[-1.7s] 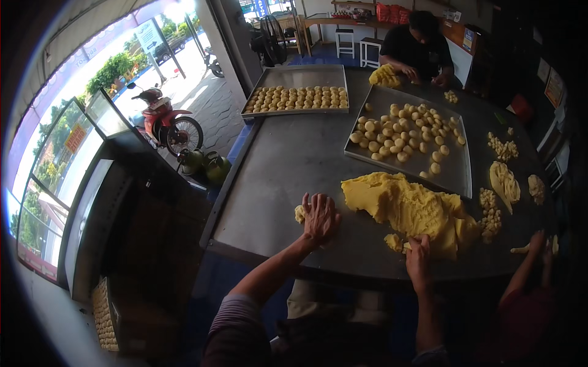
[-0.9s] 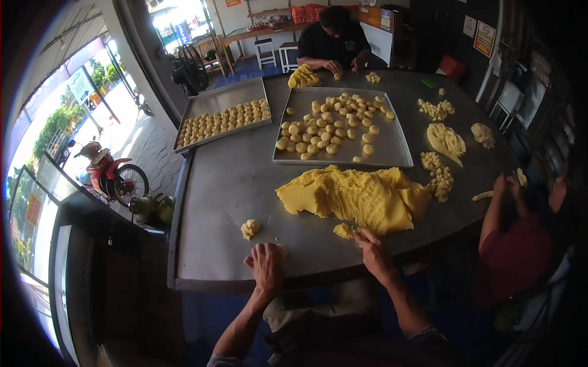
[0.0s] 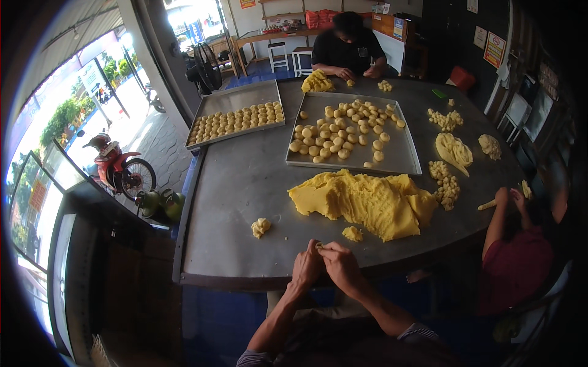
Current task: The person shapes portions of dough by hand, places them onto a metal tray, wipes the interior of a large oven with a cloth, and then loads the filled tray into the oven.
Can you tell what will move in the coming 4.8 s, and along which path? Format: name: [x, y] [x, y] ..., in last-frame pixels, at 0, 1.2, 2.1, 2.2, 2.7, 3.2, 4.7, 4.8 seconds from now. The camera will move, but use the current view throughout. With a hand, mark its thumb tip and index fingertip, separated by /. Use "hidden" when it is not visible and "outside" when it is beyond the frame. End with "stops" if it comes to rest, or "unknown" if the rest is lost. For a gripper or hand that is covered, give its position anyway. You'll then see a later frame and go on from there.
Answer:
small dough portion: [319, 247] [300, 245] [290, 250] [288, 251] [291, 258] hidden hidden hidden
lump of yellow filling: [353, 234] [359, 240] [364, 231] [363, 232] [362, 233] [366, 234] [350, 235] [350, 235]
left hand: [325, 254]/[318, 244] [298, 239]/[304, 242] [284, 244]/[282, 237] [279, 224]/[277, 224] [292, 257]/[290, 251] [260, 232]/[254, 225] [300, 258]/[294, 249] [300, 238]/[293, 234]
right hand: [322, 257]/[318, 247] [367, 239]/[366, 228] [362, 239]/[365, 230] [362, 240]/[365, 230] [361, 240]/[364, 230] [361, 238]/[365, 229] [368, 247]/[362, 234] [366, 242]/[363, 230]

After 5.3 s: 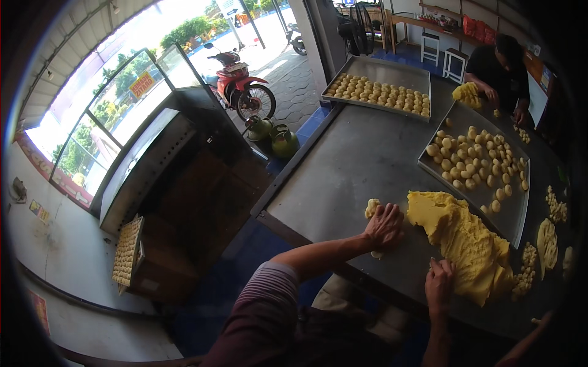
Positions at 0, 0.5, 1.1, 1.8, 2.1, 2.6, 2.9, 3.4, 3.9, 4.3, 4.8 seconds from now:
small dough portion: [377, 253] [379, 251] [383, 248] [406, 260] [405, 268] [405, 261] [405, 264] hidden hidden hidden [372, 249]
left hand: [399, 235]/[398, 220] [393, 239]/[392, 228] [388, 243]/[386, 238] [402, 267]/[401, 260] [406, 272]/[408, 263] [413, 266]/[409, 258] [415, 271]/[409, 262] [407, 275]/[408, 268] [394, 248]/[393, 249] [384, 243]/[383, 240] [391, 223]/[384, 221]
right hand: [433, 271]/[433, 259] [434, 290]/[440, 269] [438, 283]/[445, 269] [407, 271]/[409, 261] [407, 273]/[417, 254] [438, 269]/[443, 261] [432, 265]/[433, 254] [410, 267]/[421, 249] [437, 274]/[442, 266] stops

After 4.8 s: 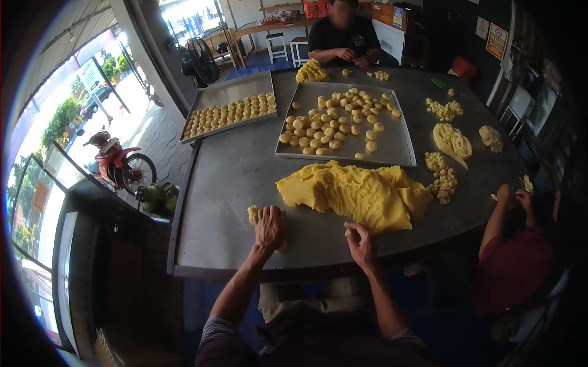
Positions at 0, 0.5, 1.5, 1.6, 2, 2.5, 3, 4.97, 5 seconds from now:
small dough portion: [281, 246] [292, 148] hidden hidden hidden hidden hidden hidden hidden
small dough portion: hidden hidden hidden hidden hidden hidden [276, 248] [309, 237] [308, 238]
clump of pale dough pieces: [254, 214] [257, 209] [265, 201] [259, 198] [256, 212] stops
left hand: [283, 217]/[277, 218] [278, 189]/[270, 176] [262, 192]/[262, 194] [263, 195]/[262, 195] [259, 226]/[264, 216] [283, 244]/[277, 236] [290, 220]/[283, 207] [314, 243]/[310, 238] [316, 243]/[312, 238]
right hand: [349, 234]/[348, 226] [305, 194]/[308, 174] [352, 229]/[351, 218] [349, 228]/[350, 217] [348, 224]/[353, 210] [359, 230]/[359, 215] [355, 231]/[354, 222] [312, 242]/[308, 235] [312, 243]/[308, 235]

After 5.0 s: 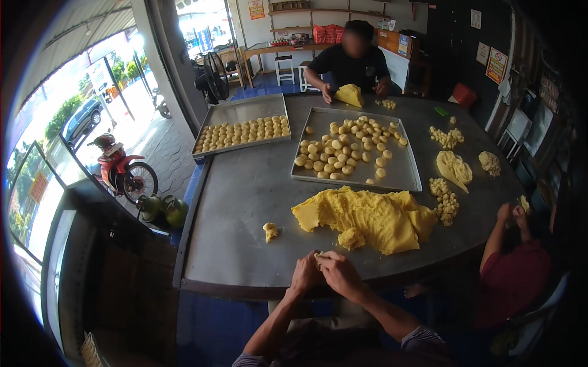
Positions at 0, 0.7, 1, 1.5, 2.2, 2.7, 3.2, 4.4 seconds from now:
left hand: [325, 263]/[322, 258] [333, 262]/[327, 261] [315, 249]/[316, 256] [303, 255]/[301, 252] [305, 260]/[305, 250] [272, 234]/[267, 232] [274, 232]/[273, 225] [279, 261]/[281, 246]
right hand: [324, 262]/[320, 255] [331, 259]/[324, 244] [356, 248]/[353, 237] [360, 247]/[360, 233] [356, 248]/[361, 229] [367, 248]/[366, 235] [371, 248]/[371, 233] [374, 251]/[368, 240]

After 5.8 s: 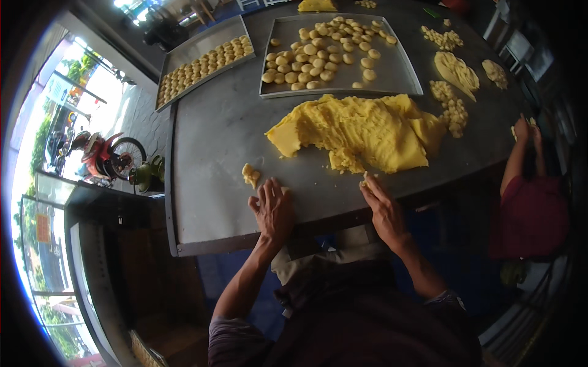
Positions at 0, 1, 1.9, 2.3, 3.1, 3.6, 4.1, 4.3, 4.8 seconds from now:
small dough portion: hidden [318, 198] [319, 198] [321, 200] [296, 189] [288, 194] [288, 193] [289, 200] hidden
lump of yellow filling: [345, 161] [345, 161] [345, 161] [345, 161] [350, 171] [347, 165] [346, 182] [337, 161] [345, 166]
left hand: [286, 196]/[280, 187] [324, 196]/[313, 190] [332, 201]/[325, 191] [331, 199]/[326, 191] [298, 189]/[298, 185] [284, 189]/[282, 186] [280, 174]/[276, 172] [289, 196]/[289, 183] [255, 176]/[247, 171]
right hand: [377, 201]/[365, 184] [323, 199]/[317, 190] [324, 193]/[321, 173] [326, 195]/[317, 175] [359, 177]/[357, 164] [355, 177]/[352, 160] [351, 193]/[349, 181] [341, 171]/[342, 157] [357, 176]/[351, 158]

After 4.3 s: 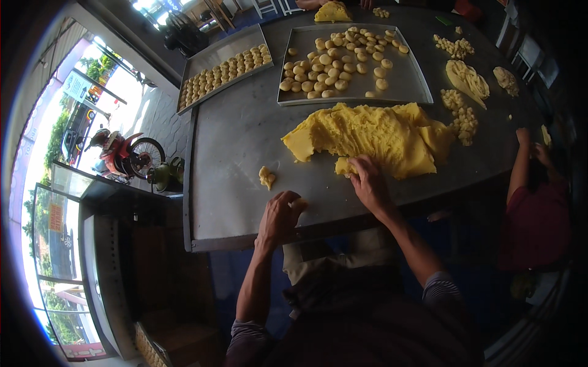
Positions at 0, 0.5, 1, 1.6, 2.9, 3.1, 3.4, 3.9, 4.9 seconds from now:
small dough portion: hidden hidden hidden hidden hidden hidden [294, 201] [294, 197] [321, 201]
left hand: [300, 200]/[300, 187] [268, 180]/[261, 176] [270, 171]/[268, 171] [268, 178]/[270, 172] [300, 184]/[291, 172] [303, 180]/[290, 172] [293, 202]/[286, 200] [288, 193]/[290, 187] [329, 202]/[324, 193]
right hand: [351, 176]/[351, 163] [366, 182]/[360, 164] [366, 170]/[359, 158] [370, 172]/[366, 157] [378, 175]/[374, 161] [378, 178]/[371, 165] [385, 192]/[378, 178] [323, 201]/[310, 185] [324, 198]/[323, 181]

